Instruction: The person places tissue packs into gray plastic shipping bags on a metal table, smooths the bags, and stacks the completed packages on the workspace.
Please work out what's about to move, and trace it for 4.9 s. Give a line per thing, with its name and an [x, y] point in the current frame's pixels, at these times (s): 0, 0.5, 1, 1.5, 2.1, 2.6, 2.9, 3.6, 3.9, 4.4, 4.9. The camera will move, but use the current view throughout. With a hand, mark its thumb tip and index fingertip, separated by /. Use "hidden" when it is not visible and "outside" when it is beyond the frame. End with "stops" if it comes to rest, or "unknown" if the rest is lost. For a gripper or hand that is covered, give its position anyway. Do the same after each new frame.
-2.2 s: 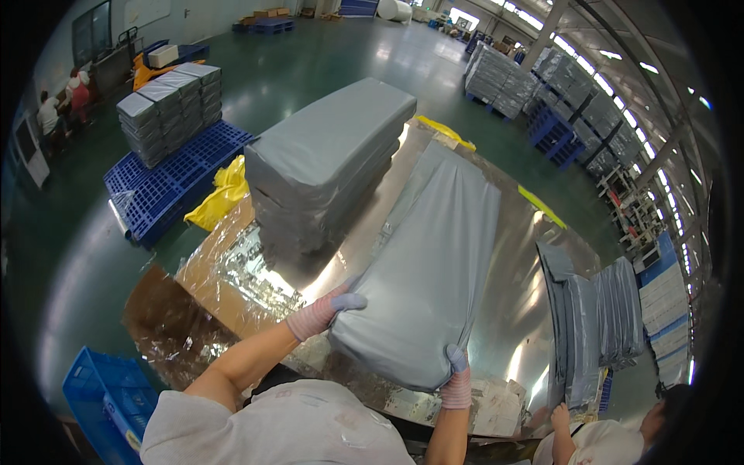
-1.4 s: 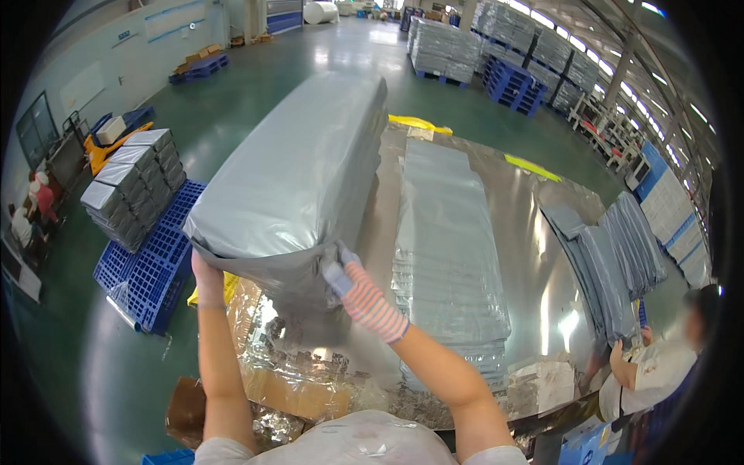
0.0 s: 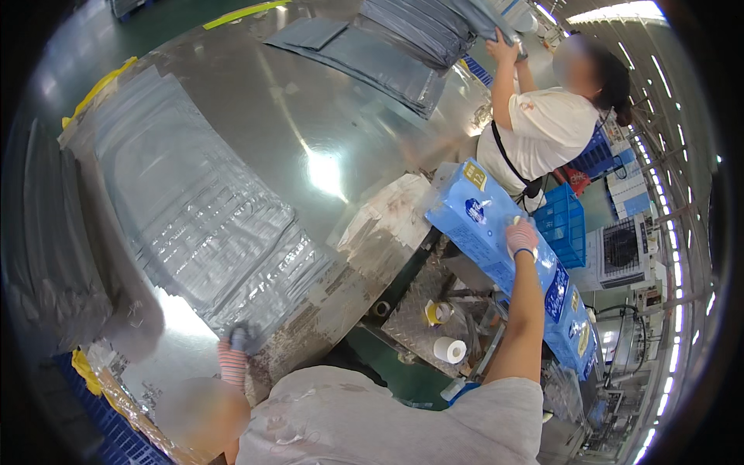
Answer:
blue Manhua tissue pack: [498, 236] [461, 205] [414, 205] [367, 225] [231, 226] [212, 291] [217, 293] [241, 321] [214, 320] [251, 273] [222, 268]
gray plastic shipping bag: [174, 180] [174, 180] [174, 180] [174, 180] [174, 180] [174, 180] [174, 180] [174, 180] [174, 180] [140, 148] [142, 164]
left hand: [241, 333]/[241, 325] [387, 288]/[380, 282] [388, 277]/[383, 284] [386, 280]/[375, 277] [240, 298]/[209, 287] [281, 395]/[271, 379] [284, 386]/[286, 380] [236, 387]/[231, 375] [198, 350]/[182, 339] [156, 272]/[154, 267] [135, 234]/[126, 231]
right hand: [507, 220]/[523, 218] [470, 184]/[486, 175] [438, 162]/[432, 175] [411, 190]/[395, 195] [286, 175]/[278, 187] [336, 312]/[325, 310] [335, 334]/[329, 322] [288, 277]/[285, 270] [243, 242]/[245, 237] [191, 142]/[192, 144] [199, 163]/[199, 159]

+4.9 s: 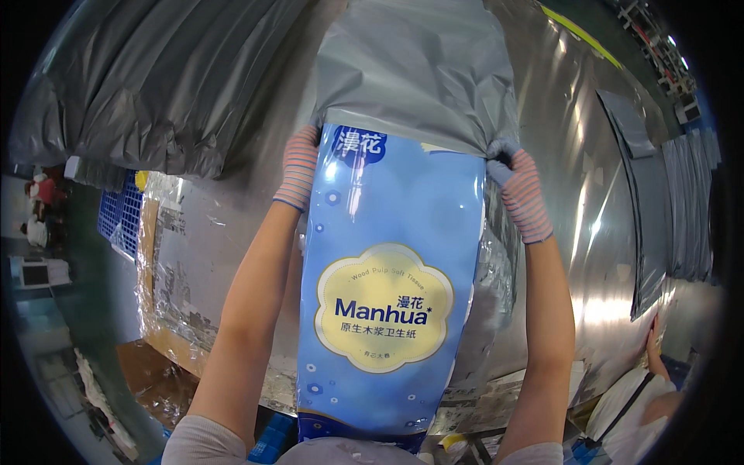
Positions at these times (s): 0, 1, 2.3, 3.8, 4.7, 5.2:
blue Manhua tissue pack: [389, 291] [387, 310] hidden hidden hidden hidden
gray plastic shipping bag: [413, 76] [414, 140] [380, 307] [379, 318] [392, 323] [390, 290]
left hand: [323, 133]/[315, 118] [316, 280]/[304, 245] [268, 412]/[275, 407] [169, 393]/[164, 386] [345, 401]/[331, 348] [297, 373]/[273, 335]
right hand: [486, 161]/[488, 155] [469, 269]/[472, 254] [439, 416]/[441, 410] [424, 417]/[434, 401] [425, 405]/[416, 407] [458, 376]/[451, 382]

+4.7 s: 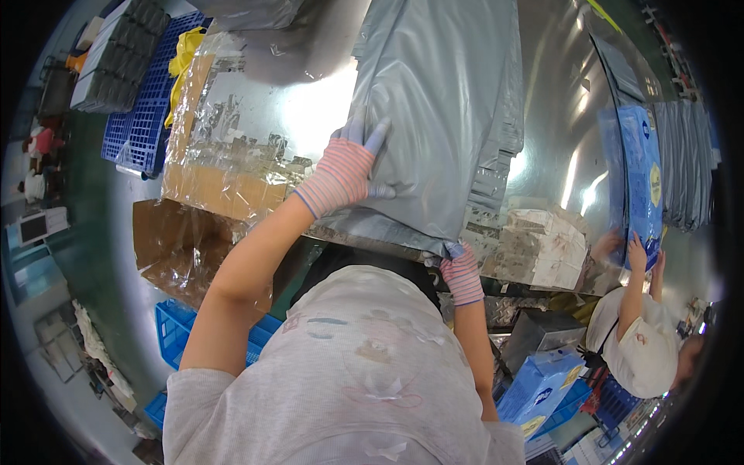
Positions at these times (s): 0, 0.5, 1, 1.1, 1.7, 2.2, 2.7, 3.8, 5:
gray plastic shipping bag: [430, 116] [427, 93] [437, 81] [438, 84] [449, 59] outside hidden hidden hidden
blue Manhua tissue pack: [541, 389] [541, 389] [541, 389] [541, 389] [541, 389] [541, 389] [541, 389] [541, 389] [544, 373]
gray plastic shipping bag: hidden hidden hidden hidden hidden hidden outside [447, 47] [479, 18]
left hand: [389, 189]/[386, 119] [337, 181]/[316, 150] [341, 106]/[349, 112] [345, 104]/[348, 103] [383, 105]/[386, 102] [310, 23]/outside unknown
right hand: [448, 243]/[440, 245] [480, 194]/[475, 199] [494, 172]/[484, 176] [503, 165]/[491, 170] [518, 127]/[487, 126] [598, 71]/[579, 44] unknown

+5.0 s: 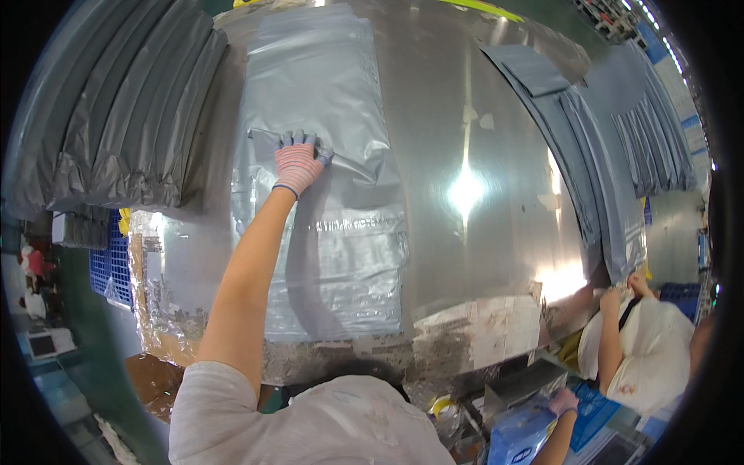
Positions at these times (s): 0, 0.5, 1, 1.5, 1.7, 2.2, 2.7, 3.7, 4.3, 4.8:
blue Manhua tissue pack: [523, 436] [493, 438] [455, 337] [416, 239] [413, 265] [371, 303] [315, 348] [227, 432] [275, 372] [297, 339]
gray plastic shipping bag: [320, 139] [334, 133] [256, 147] stops
left hand: [326, 150]/[309, 133] [355, 134]/[337, 105] [325, 238]/[311, 209] [352, 338]/[328, 308] [399, 295]/[366, 267] [366, 321]/[337, 296] [298, 365]/[290, 340] [246, 453]/[214, 402] [247, 411]/[261, 401] [261, 370]/[268, 365]
right hand: [553, 401]/[556, 396] [524, 421]/[523, 418] [429, 249]/[424, 245] [507, 226]/[511, 225] [508, 267]/[524, 262] [423, 315]/[450, 302] [352, 374]/[388, 355] outside/[332, 449] [388, 419]/[387, 406] [389, 336]/[385, 338]

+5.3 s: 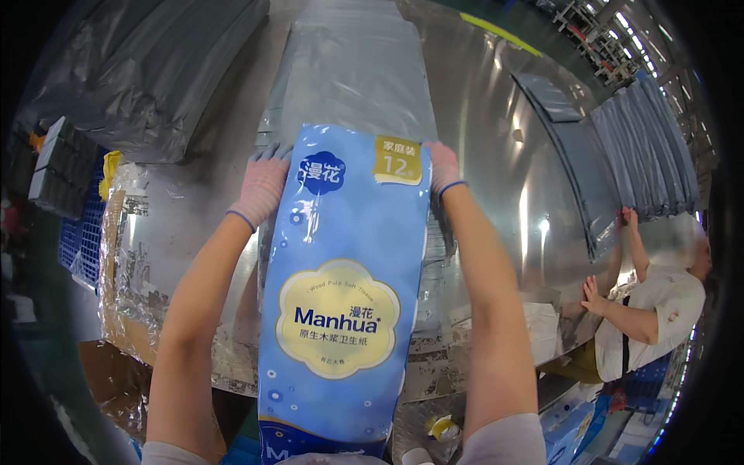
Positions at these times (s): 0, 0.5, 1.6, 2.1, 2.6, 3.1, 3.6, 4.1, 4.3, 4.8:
blue Manhua tissue pack: [343, 296] [351, 280] [337, 413] hidden hidden hidden hidden hidden hidden hidden
gray plastic shipping bag: [352, 81] [367, 88] [350, 268] [349, 259] [328, 311] [327, 324] [337, 304] [349, 287] [339, 316] [343, 268]
clear adhesive liner strip: hidden hidden hidden hidden hidden [319, 414] [163, 385] hidden hidden hidden
left hand: [286, 175]/[289, 156] [293, 129]/[285, 117] [287, 403]/[287, 398] [300, 396]/[306, 386] [314, 433]/[312, 422] [376, 429]/[376, 420] [114, 381]/[113, 374] [271, 394]/[225, 341] [302, 391]/[292, 343] [181, 356]/[165, 340]
right hand: [420, 162]/[421, 155] [439, 165]/[440, 160] [380, 416]/[374, 411] [357, 393]/[357, 384] [382, 403]/[383, 395] [373, 419]/[365, 410] [393, 418]/[390, 403] [409, 381]/[402, 381] [386, 406]/[383, 401] [424, 358]/[415, 371]

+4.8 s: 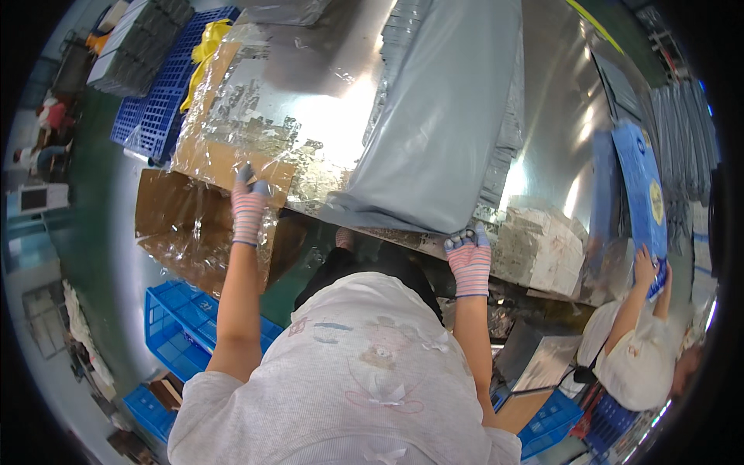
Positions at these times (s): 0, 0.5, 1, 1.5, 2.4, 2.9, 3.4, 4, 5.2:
gray plastic shipping bag: [442, 122] [438, 110] [457, 92] [454, 84] [185, 158] [168, 125] [201, 39] [242, 19] [265, 36]
left hand: [261, 181]/[249, 165] [303, 207]/[319, 231] [333, 156]/[346, 163] [383, 125]/[390, 129] [198, 231]/[215, 224] [198, 256]/[221, 243] [178, 218]/[200, 215] [182, 144]/[187, 149] [426, 208]/[433, 189]
right hand: [481, 223]/[472, 232] [495, 199]/[483, 200] [478, 214]/[475, 210] [478, 179]/[467, 181] [332, 192]/[336, 202] [278, 147]/[312, 139] [259, 128]/[295, 123] [375, 33]/[375, 35] [549, 296]/[551, 298]

